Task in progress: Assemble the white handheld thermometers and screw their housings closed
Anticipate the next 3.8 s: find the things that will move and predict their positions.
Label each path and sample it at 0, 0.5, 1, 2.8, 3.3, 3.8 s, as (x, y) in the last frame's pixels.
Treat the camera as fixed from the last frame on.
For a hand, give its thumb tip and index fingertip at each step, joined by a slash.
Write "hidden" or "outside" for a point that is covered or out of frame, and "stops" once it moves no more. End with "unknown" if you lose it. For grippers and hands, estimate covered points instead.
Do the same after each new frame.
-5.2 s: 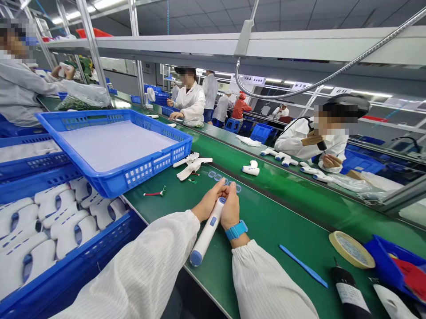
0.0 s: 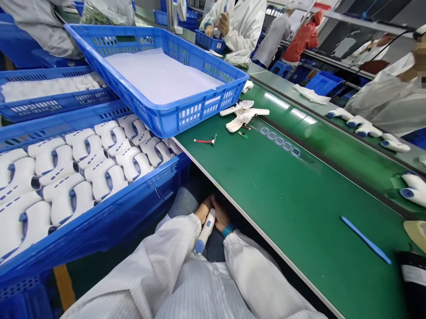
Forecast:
white thermometer with blue buttons: (206, 230) (207, 232) (208, 234) hidden (296, 197) (299, 201)

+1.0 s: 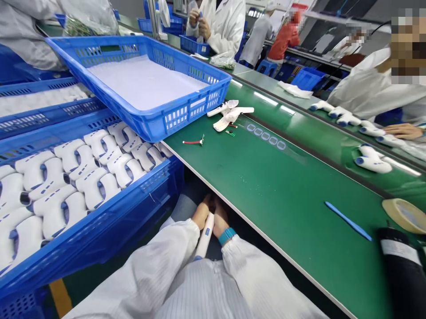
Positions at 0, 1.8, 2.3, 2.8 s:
white thermometer with blue buttons: (206, 235) hidden (282, 189) (284, 192)
right hand: (209, 195)/(206, 196) outside outside unknown

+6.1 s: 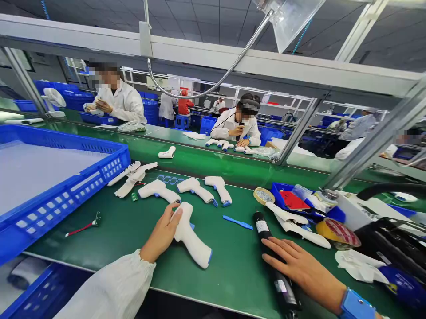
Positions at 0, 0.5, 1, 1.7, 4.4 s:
white thermometer with blue buttons: (188, 232) (185, 238) (185, 237) (184, 237) (159, 239)
black electric screwdriver: (275, 261) (314, 210) (240, 212) (230, 214) (260, 223)
blue plastic pry tool: (238, 222) (238, 222) hidden hidden (226, 221)
left hand: (182, 208)/(182, 205) (207, 265)/(207, 241) (210, 266)/(209, 246) (210, 265)/(209, 246) (197, 252)/(198, 238)
right hand: (291, 259)/(264, 257) (350, 209)/(304, 186) (255, 202)/(229, 189) (239, 209)/(214, 201) (225, 219)/(224, 224)

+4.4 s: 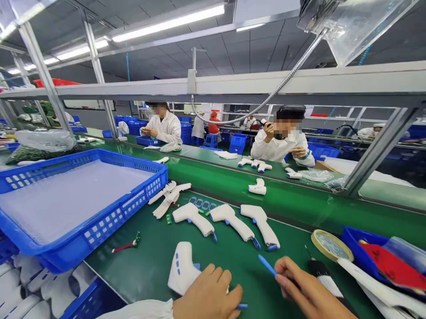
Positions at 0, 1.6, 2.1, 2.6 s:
white thermometer with blue buttons: (190, 276) hidden hidden (199, 264)
blue plastic pry tool: (272, 270) hidden hidden (245, 290)

